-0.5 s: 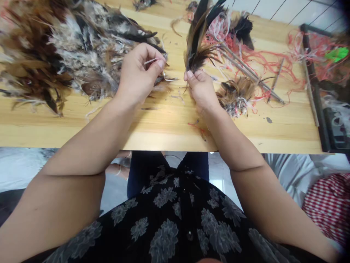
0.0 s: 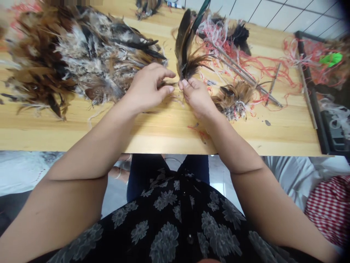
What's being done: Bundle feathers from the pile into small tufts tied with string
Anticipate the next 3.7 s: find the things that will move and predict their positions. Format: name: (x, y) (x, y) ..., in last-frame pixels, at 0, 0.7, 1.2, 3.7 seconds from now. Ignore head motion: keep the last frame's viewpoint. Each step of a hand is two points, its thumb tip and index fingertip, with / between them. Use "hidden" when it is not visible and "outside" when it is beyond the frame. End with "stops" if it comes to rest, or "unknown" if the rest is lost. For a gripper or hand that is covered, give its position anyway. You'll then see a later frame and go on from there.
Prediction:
tuft of dark and brown feathers: (188, 53) (177, 54) (154, 44) hidden
left hand: (174, 91)/(173, 81) (180, 86)/(171, 89) (173, 69)/(167, 70) (161, 83)/(159, 84)
right hand: (175, 74)/(178, 90) (160, 84)/(173, 97) (164, 78)/(173, 89) unknown

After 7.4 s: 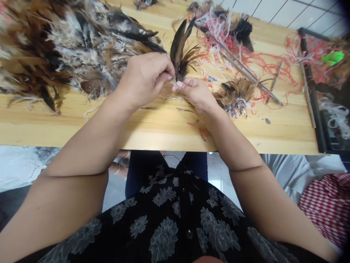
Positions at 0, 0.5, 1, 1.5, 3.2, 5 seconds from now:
tuft of dark and brown feathers: (180, 56) (189, 49) (179, 50) (155, 32) (170, 48) (243, 11)
left hand: (165, 77)/(169, 79) (165, 61)/(157, 36) (184, 76)/(173, 86) (173, 61)/(163, 71) unknown
right hand: (169, 76)/(173, 91) (176, 71)/(179, 84) (168, 80)/(176, 92) (164, 71)/(169, 89) (163, 75)/(174, 89) (220, 41)/(219, 58)

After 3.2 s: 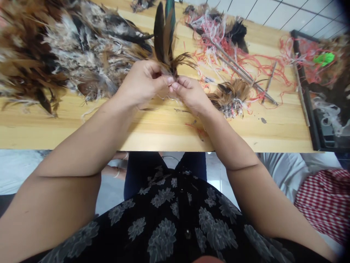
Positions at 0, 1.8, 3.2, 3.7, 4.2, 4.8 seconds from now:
tuft of dark and brown feathers: (166, 50) (237, 15) (242, 17) (193, 38) (187, 77) (194, 36)
piece of white string: hidden (193, 49) (216, 55) (192, 63) (194, 66) (195, 70)
right hand: (160, 76)/(171, 90) (215, 43)/(215, 60) (214, 53)/(222, 60) (199, 67)/(197, 73) (198, 78)/(200, 78) (199, 67)/(197, 73)

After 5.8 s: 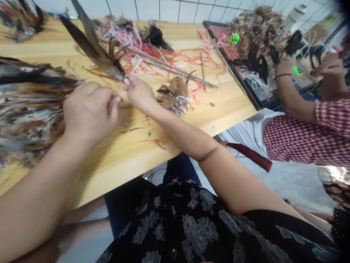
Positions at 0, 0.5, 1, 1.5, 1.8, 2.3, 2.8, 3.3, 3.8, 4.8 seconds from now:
tuft of dark and brown feathers: (103, 57) (114, 96) (91, 48) (98, 63) (95, 64) (89, 61) (91, 67) (99, 55) (102, 57) (105, 63)
piece of white string: hidden hidden (105, 87) (113, 90) (112, 94) (111, 99) (118, 108) (112, 83) (109, 87) (110, 85)
left hand: (115, 99)/(116, 105) (102, 87)/(106, 96) (103, 87)/(103, 93) (110, 84)/(107, 95) (114, 97)/(115, 91) (119, 103)/(121, 96) (115, 103)/(119, 103) (108, 82)/(110, 86) (105, 80)/(107, 84) (119, 85)/(102, 82)
right hand: (122, 82)/(122, 90) (125, 90)/(121, 94) (110, 91)/(116, 94) (116, 104)/(116, 100) (112, 98)/(112, 102) (103, 95)/(114, 106) (109, 103)/(115, 105) (113, 94)/(116, 99) (114, 98)/(115, 97) (110, 95)/(118, 97)

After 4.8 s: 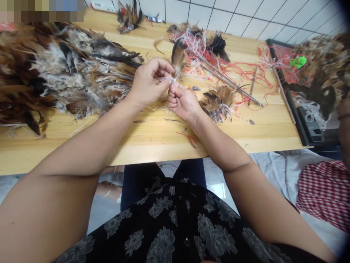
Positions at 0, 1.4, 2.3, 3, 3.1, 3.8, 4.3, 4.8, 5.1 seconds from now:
tuft of dark and brown feathers: (178, 61) (176, 81) (174, 82) (174, 81) (174, 81) (174, 82) (175, 82) (176, 81) (173, 83)
piece of white string: (172, 80) (167, 90) (169, 90) (173, 89) (173, 90) (171, 91) (173, 90) (173, 89) (170, 89)
left hand: (179, 81)/(166, 75) (175, 87)/(166, 86) (177, 87)/(169, 86) (179, 90)/(166, 85) (179, 89)/(166, 86) (165, 93)/(162, 91) (169, 95)/(161, 91) (163, 91)/(162, 92) (171, 85)/(160, 90)
right hand: (168, 87)/(175, 90) (164, 90)/(162, 97) (168, 88)/(169, 87) (177, 87)/(173, 88) (178, 87)/(174, 88) (190, 87)/(184, 86) (194, 81)/(187, 81) (192, 85)/(187, 82) (182, 91)/(175, 88)

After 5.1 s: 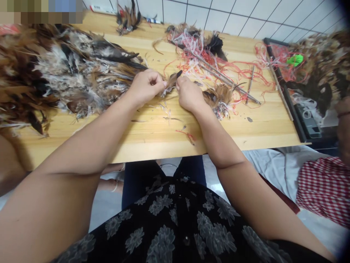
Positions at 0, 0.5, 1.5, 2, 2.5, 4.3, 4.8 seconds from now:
tuft of dark and brown feathers: (172, 83) (172, 82) (170, 85) (171, 85) (170, 85) (172, 91) (174, 88)
left hand: (169, 84)/(159, 89) (175, 85)/(163, 85) (172, 89)/(167, 84) (173, 93)/(173, 90) (174, 94)/(170, 87) (177, 93)/(168, 89) (174, 92)/(166, 91)
right hand: (180, 90)/(174, 87) (183, 85)/(176, 85) (170, 86)/(170, 86) (168, 84)/(169, 87) (168, 88)/(167, 88) (172, 87)/(172, 89) (178, 89)/(176, 91)

